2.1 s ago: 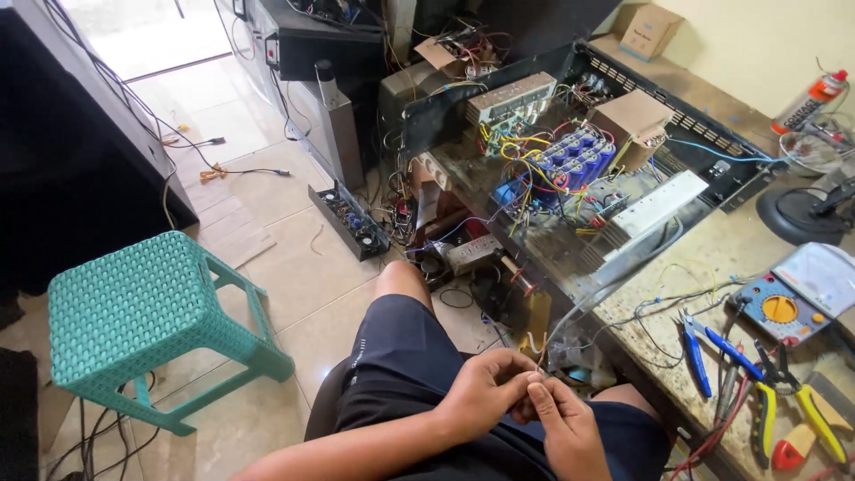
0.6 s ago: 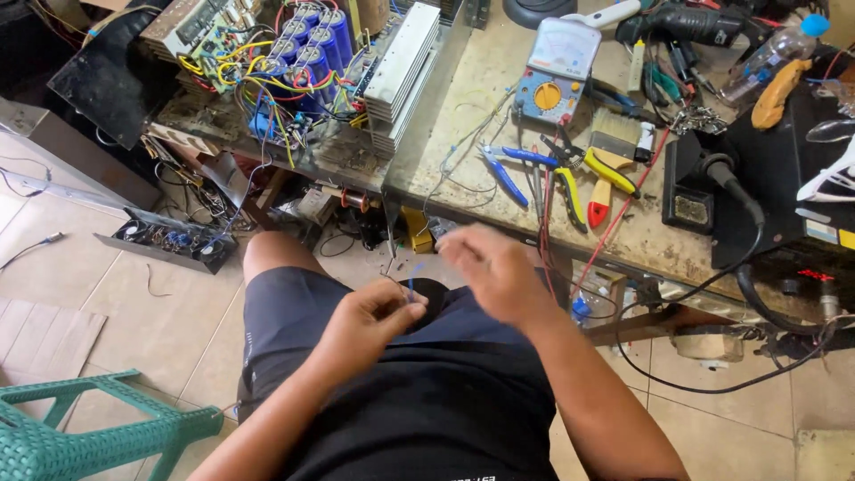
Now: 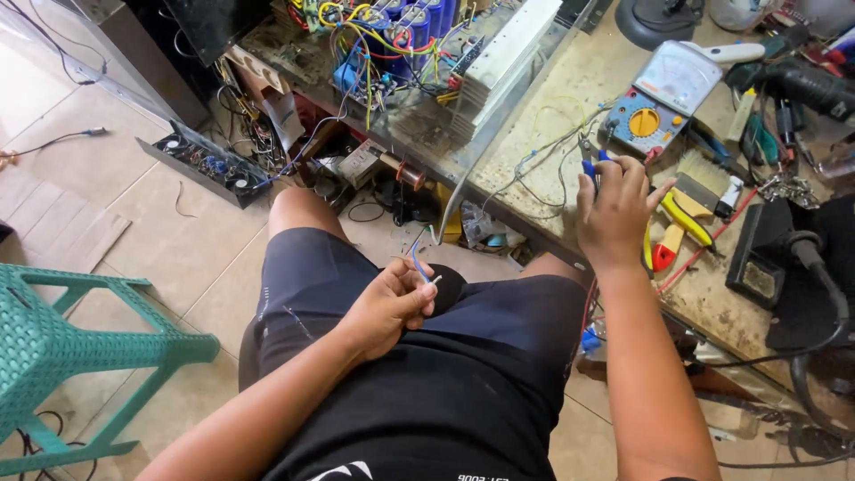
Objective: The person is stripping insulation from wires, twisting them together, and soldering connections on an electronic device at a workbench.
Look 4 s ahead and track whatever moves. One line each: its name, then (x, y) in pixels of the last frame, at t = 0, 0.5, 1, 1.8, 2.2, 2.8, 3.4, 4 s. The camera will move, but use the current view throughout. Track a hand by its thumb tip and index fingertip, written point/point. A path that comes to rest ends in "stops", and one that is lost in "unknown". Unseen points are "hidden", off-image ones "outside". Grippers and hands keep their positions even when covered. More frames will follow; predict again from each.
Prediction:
short dark cable with blue and orange wires: (412, 291) (409, 287) (413, 278) (431, 318) (429, 323) (429, 318) (426, 310) (351, 323)
blue-handled flush cutters: (593, 164) (545, 247) (641, 195) (528, 288) (481, 282) (474, 285) (484, 297) (485, 253)
left hand: (433, 285)/(427, 271) (441, 282)/(439, 263) (464, 272)/(457, 270) (438, 264)/(442, 261) (443, 268)/(442, 268) (446, 262)/(445, 267) (449, 285)/(456, 270) (453, 306)/(460, 291)
right hand: (584, 175)/(597, 169) (565, 234)/(545, 253) (645, 223)/(642, 218) (506, 297)/(528, 279) (468, 296)/(480, 253) (463, 296)/(468, 257) (469, 309)/(474, 281) (459, 273)/(470, 255)

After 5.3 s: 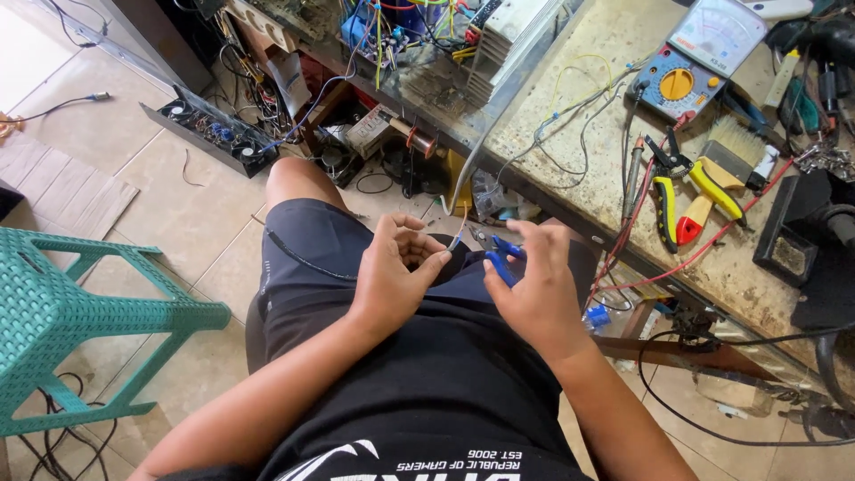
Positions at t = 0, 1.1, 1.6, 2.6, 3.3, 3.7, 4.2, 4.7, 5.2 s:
short dark cable with blue and orange wires: (334, 275) (333, 285) (329, 282) (429, 263) (433, 263) (417, 286) (419, 272) (459, 244) (478, 248)
blue-handled flush cutters: (497, 253) (470, 259) (455, 258) (515, 242) (505, 255) (555, 208) (596, 172) stops
yellow-handled wire stripper: (679, 179) (679, 179) (679, 179) (679, 179) (679, 179) (679, 179) (679, 179) (677, 174) (535, 260)
left hand: (446, 255)/(420, 226) (442, 256)/(423, 244) (427, 246)/(412, 233) (454, 261)/(456, 256) (458, 254)/(458, 256) (432, 227)/(444, 231) (451, 251)/(458, 246) (492, 234)/(488, 239) (496, 217)/(499, 220)
right hand: (488, 264)/(507, 223) (465, 275)/(488, 273) (448, 263)/(450, 245) (484, 250)/(490, 230) (476, 258)/(482, 237) (530, 207)/(551, 183) (638, 166)/(653, 156) (657, 205)/(678, 206) (562, 283)/(535, 270)

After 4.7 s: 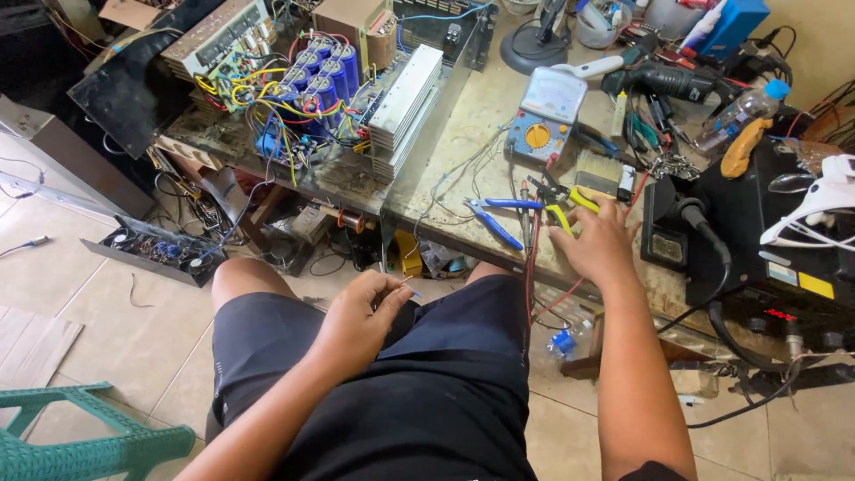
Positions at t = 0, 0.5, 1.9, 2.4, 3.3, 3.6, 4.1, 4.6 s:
short dark cable with blue and orange wires: (381, 302) (400, 302) (386, 297) (386, 298) (385, 300) (384, 301) (382, 301) (351, 297)
yellow-handled wire stripper: (564, 203) (461, 301) (433, 309) (435, 308) (429, 315) (429, 316) (430, 317) (448, 306)
left hand: (407, 287)/(406, 292) (407, 272)/(412, 273) (408, 280)/(408, 274) (402, 284)/(409, 285) (399, 286)/(403, 304) (398, 287)/(403, 301) (420, 301)/(385, 317) (384, 284)/(335, 312)
right hand: (551, 231)/(569, 228) (483, 316)/(460, 310) (450, 325)/(424, 328) (442, 328)/(432, 294) (439, 338)/(425, 320) (435, 340)/(425, 322) (441, 336)/(431, 338) (455, 327)/(439, 335)

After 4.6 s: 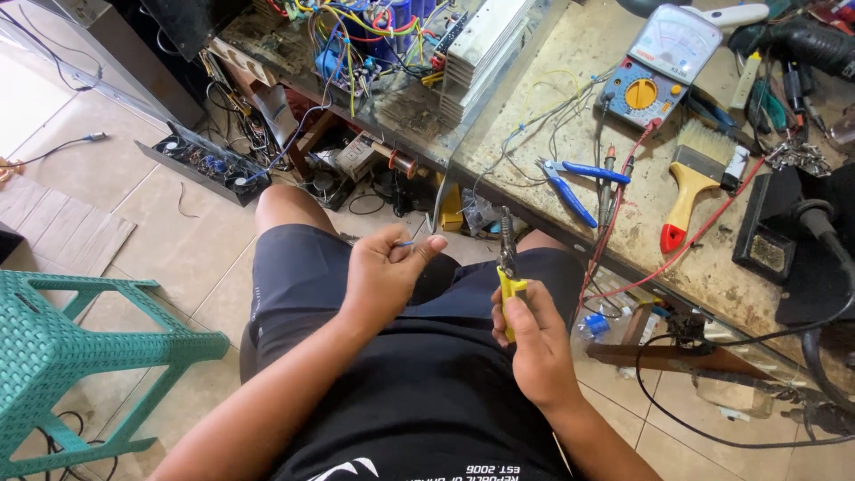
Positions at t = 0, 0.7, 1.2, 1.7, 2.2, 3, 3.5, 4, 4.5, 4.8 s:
short dark cable with blue and orange wires: (405, 249) (422, 293) (424, 264) (421, 266) (422, 265) (395, 266) (407, 252) (449, 267) (454, 273) (464, 266)
yellow-handled wire stripper: (509, 277) (474, 286) (470, 285) (474, 289) (481, 287) (491, 278) (528, 252) (661, 189) stops
left hand: (442, 241)/(386, 262) (442, 248)/(444, 241) (447, 255)/(450, 248) (446, 256)/(448, 248) (447, 256)/(449, 251) (437, 245)/(393, 276) (437, 254)/(406, 260) (472, 231)/(483, 235) (479, 244)/(485, 255) (480, 255)/(482, 253)
right hand: (514, 301)/(493, 306) (488, 309)/(462, 305) (486, 310)/(463, 306) (478, 313)/(467, 300) (482, 309)/(479, 303) (500, 297)/(482, 308) (508, 274)/(526, 271) (608, 191)/(613, 187) (499, 245)/(499, 241) (500, 250)/(496, 261)

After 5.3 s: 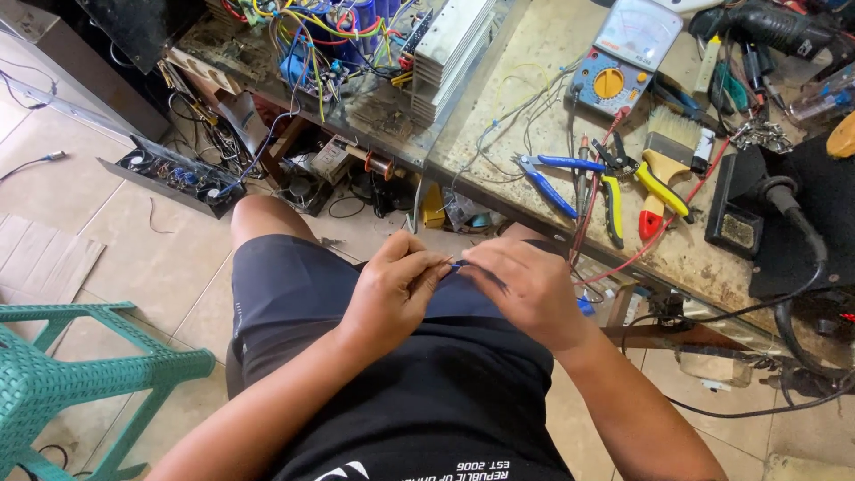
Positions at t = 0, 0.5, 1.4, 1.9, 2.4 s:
short dark cable with blue and orange wires: (438, 273) (437, 279) (461, 307) (616, 126) (544, 78)
left hand: (445, 263)/(447, 261) (452, 277)/(454, 274) (527, 315)/(519, 306) outside (525, 169)/(536, 165)
right hand: (460, 262)/(461, 254) (477, 253)/(470, 251) (528, 331)/(521, 354) (582, 322)/(558, 338) (560, 228)/(571, 212)

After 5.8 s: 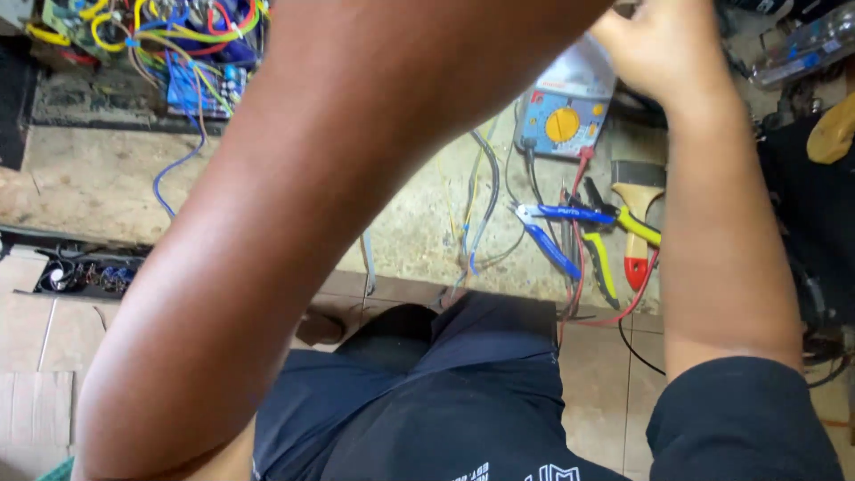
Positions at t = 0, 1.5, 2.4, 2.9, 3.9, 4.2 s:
thin silver solder wire: hidden hidden (371, 365) (400, 381) (344, 369) (313, 367)
left hand: (344, 18)/outside (328, 344)/(325, 332) (316, 322)/(324, 321) (328, 344)/(318, 329) (339, 369)/(369, 364) (322, 369)/(354, 360)
right hand: (589, 27)/(599, 22) (513, 273)/(513, 266) (412, 397)/(408, 391) (494, 389)/(487, 378) (518, 252)/(512, 232) (503, 235)/(483, 235)

